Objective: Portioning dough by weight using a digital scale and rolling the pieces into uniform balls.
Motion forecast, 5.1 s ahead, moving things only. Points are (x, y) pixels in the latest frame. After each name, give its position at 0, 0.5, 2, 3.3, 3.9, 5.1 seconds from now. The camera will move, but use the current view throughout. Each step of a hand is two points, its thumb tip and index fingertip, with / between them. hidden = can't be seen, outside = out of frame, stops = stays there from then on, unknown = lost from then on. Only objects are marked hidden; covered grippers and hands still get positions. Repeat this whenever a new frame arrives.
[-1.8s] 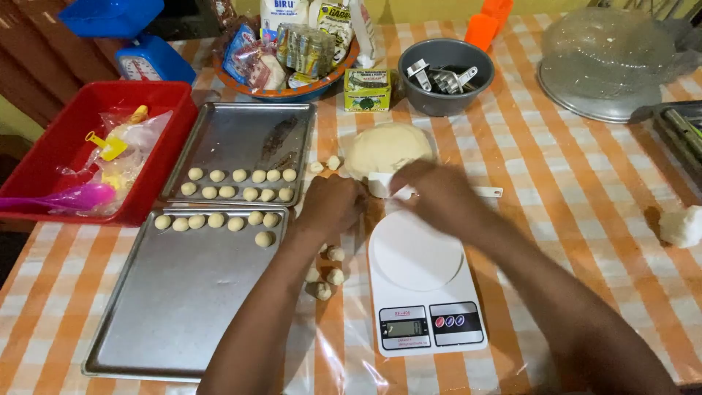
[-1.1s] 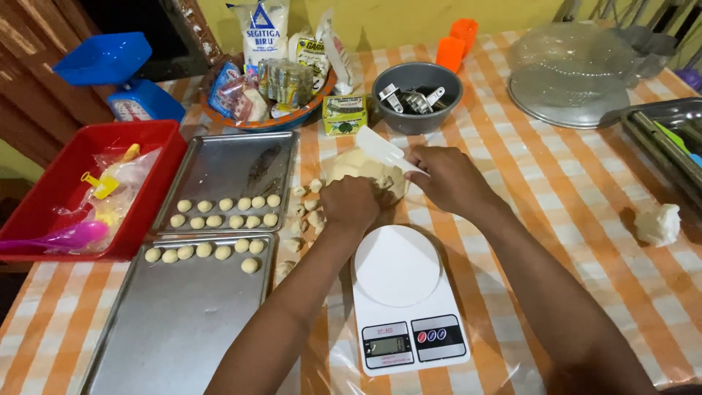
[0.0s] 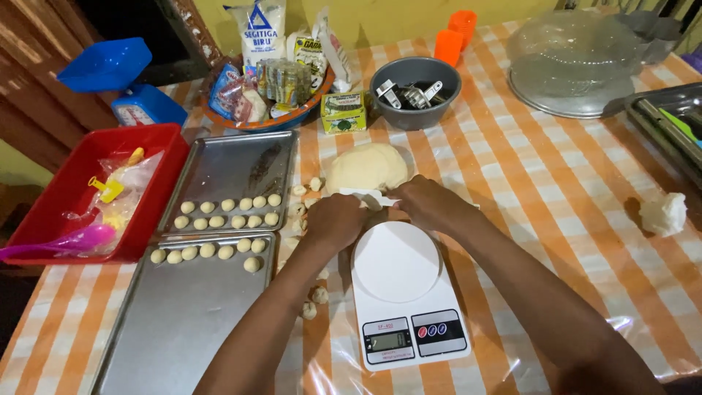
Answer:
white plastic spatula: (386, 201) (397, 205) hidden hidden hidden (414, 220)
small dough piece: hidden (347, 184) (368, 196) (371, 194) (372, 204) (389, 246)
left hand: (374, 211)/(359, 224) (340, 193)/(339, 190) (373, 210)/(363, 182) (365, 208)/(363, 176) (371, 212)/(362, 194) (385, 234)/(384, 230)
right hand: (396, 202)/(385, 199) (411, 208)/(402, 201) (368, 202)/(364, 188) (367, 202)/(369, 192) (371, 210)/(363, 205) (402, 215)/(397, 211)

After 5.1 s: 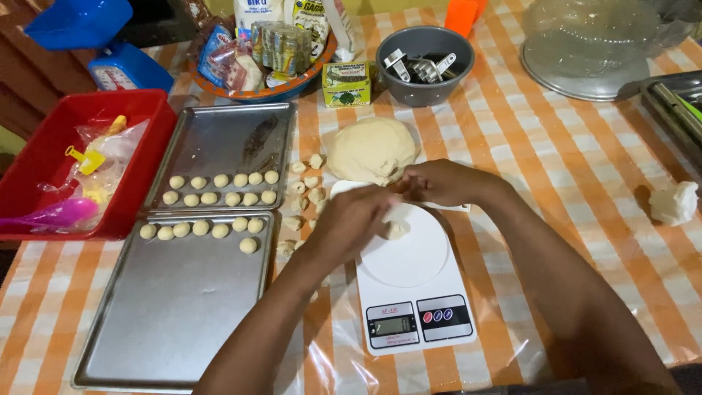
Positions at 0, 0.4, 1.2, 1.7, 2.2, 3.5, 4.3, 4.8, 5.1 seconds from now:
white plastic spatula: (422, 202) (399, 186) (400, 177) stops
small dough piece: (395, 229) (394, 224) (394, 224) (392, 226) (387, 201) (400, 232) stops
left hand: (395, 216)/(393, 212) (346, 220)/(344, 225) (347, 220)/(345, 229) (399, 239)/(395, 212) (388, 209)/(382, 196) (398, 226)/(394, 217) (348, 217)/(349, 225) stops
right hand: (410, 197)/(404, 192) (420, 187)/(418, 190) (423, 183)/(418, 185) (420, 186)/(416, 186) (407, 173)/(402, 167) (415, 152)/(404, 145) (403, 196)/(417, 193) (399, 197)/(416, 191) (398, 200)/(415, 190)

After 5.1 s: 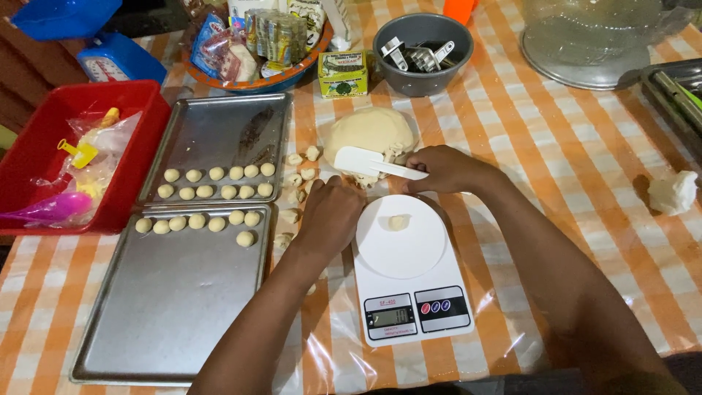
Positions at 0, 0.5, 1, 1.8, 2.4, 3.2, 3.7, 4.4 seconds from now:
white plastic spatula: (397, 170) (397, 170) (397, 170) (397, 170) (420, 108) (419, 150) (407, 146) (401, 171)
left hand: (349, 208)/(349, 219) (358, 178)/(356, 173) (307, 158)/(304, 162) (290, 191)/(289, 196) (384, 165)/(370, 172) (373, 170)/(363, 177) (375, 171)/(373, 179) (370, 183)/(369, 171)
right hand: (396, 192)/(413, 182) (417, 177)/(413, 163) (398, 234)/(388, 226) (352, 162)/(342, 161) (431, 125)/(433, 129) (429, 155)/(437, 171) (424, 154)/(425, 171) (403, 169)/(416, 180)

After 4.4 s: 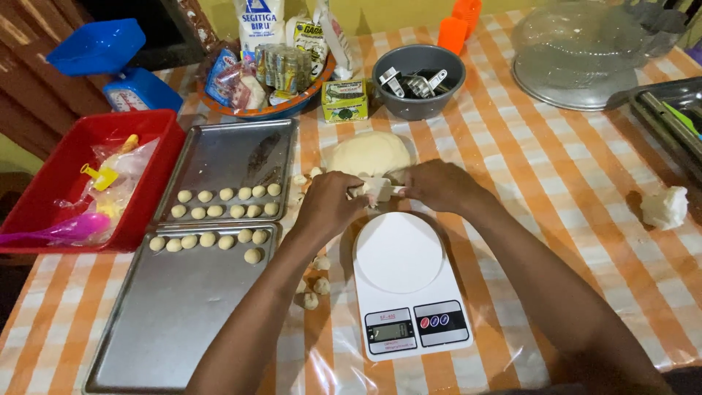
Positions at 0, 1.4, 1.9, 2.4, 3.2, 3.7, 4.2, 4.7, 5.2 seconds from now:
small dough piece: (373, 188) (364, 199) (395, 246) (392, 244) (392, 244) (392, 244) (392, 243) (376, 201) (367, 202)
left hand: (367, 202)/(366, 191) (357, 206)/(362, 193) (385, 249)/(409, 236) (349, 220)/(355, 220) (351, 234)/(352, 240) (352, 234)/(352, 238) (386, 255)/(386, 240) (386, 214)/(372, 191) (375, 208)/(367, 190)
right hand: (399, 188)/(412, 198) (400, 181)/(390, 169) (396, 173)/(377, 158) (421, 164)/(417, 150) (429, 184)/(428, 193) (428, 184)/(427, 193) (426, 166)/(424, 173) (381, 193)/(374, 186) (369, 211)/(372, 197)

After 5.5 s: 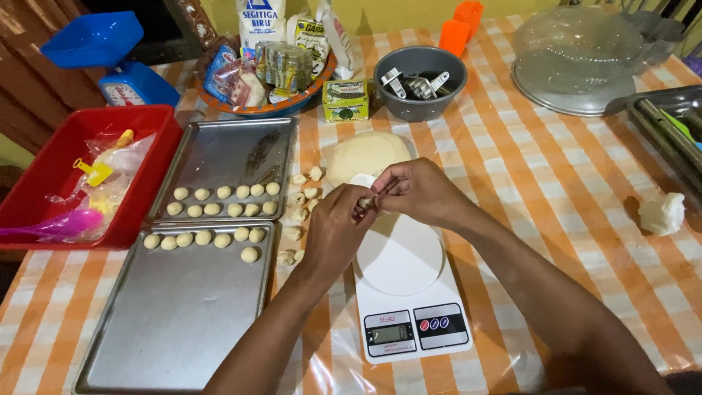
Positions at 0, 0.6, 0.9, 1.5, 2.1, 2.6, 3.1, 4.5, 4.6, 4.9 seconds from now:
small dough piece: (366, 202) (393, 233) (396, 238) (398, 236) (398, 236) (398, 236) (398, 236) (374, 192) (376, 188) (325, 185)
left hand: (375, 207)/(371, 196) (398, 240)/(403, 236) (391, 247)/(405, 232) (347, 230)/(348, 238) (344, 231)/(345, 242) (347, 230)/(347, 241) (353, 227)/(352, 233) (371, 197)/(373, 163) (375, 198)/(380, 165) (340, 190)/(328, 177)
right hand: (376, 207)/(375, 194) (391, 175)/(390, 159) (410, 171)/(393, 163) (409, 208)/(407, 196) (410, 209)/(402, 194) (409, 209)/(399, 193) (408, 208)/(401, 194) (367, 190)/(359, 197) (369, 188)/(367, 203) (392, 179)/(385, 175)

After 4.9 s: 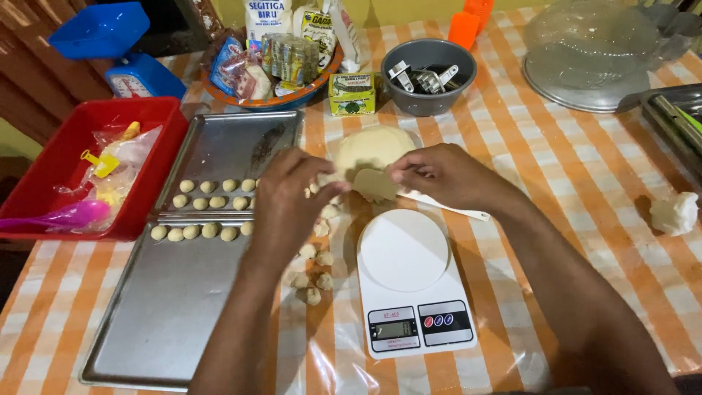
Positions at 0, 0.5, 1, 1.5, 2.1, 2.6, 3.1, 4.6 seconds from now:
white plastic spatula: (417, 196) (407, 192) (408, 191) (412, 169) (441, 131) (436, 146) (431, 160) (416, 198)
small dough piece: (330, 181) (312, 210) (315, 221) hidden hidden hidden hidden hidden
left hand: (346, 186)/(334, 173) (306, 217)/(313, 212) (307, 229)/(315, 219) (316, 207)/(323, 203) (393, 171)/(391, 176) (361, 196)/(361, 204) (371, 186)/(369, 196) (377, 189)/(385, 163)
right hand: (398, 175)/(391, 171) (408, 197)/(419, 195) (408, 198)/(415, 195) (432, 171)/(426, 175) (458, 140)/(455, 137) (455, 153)/(445, 150) (447, 166)/(440, 165) (386, 184)/(380, 162)

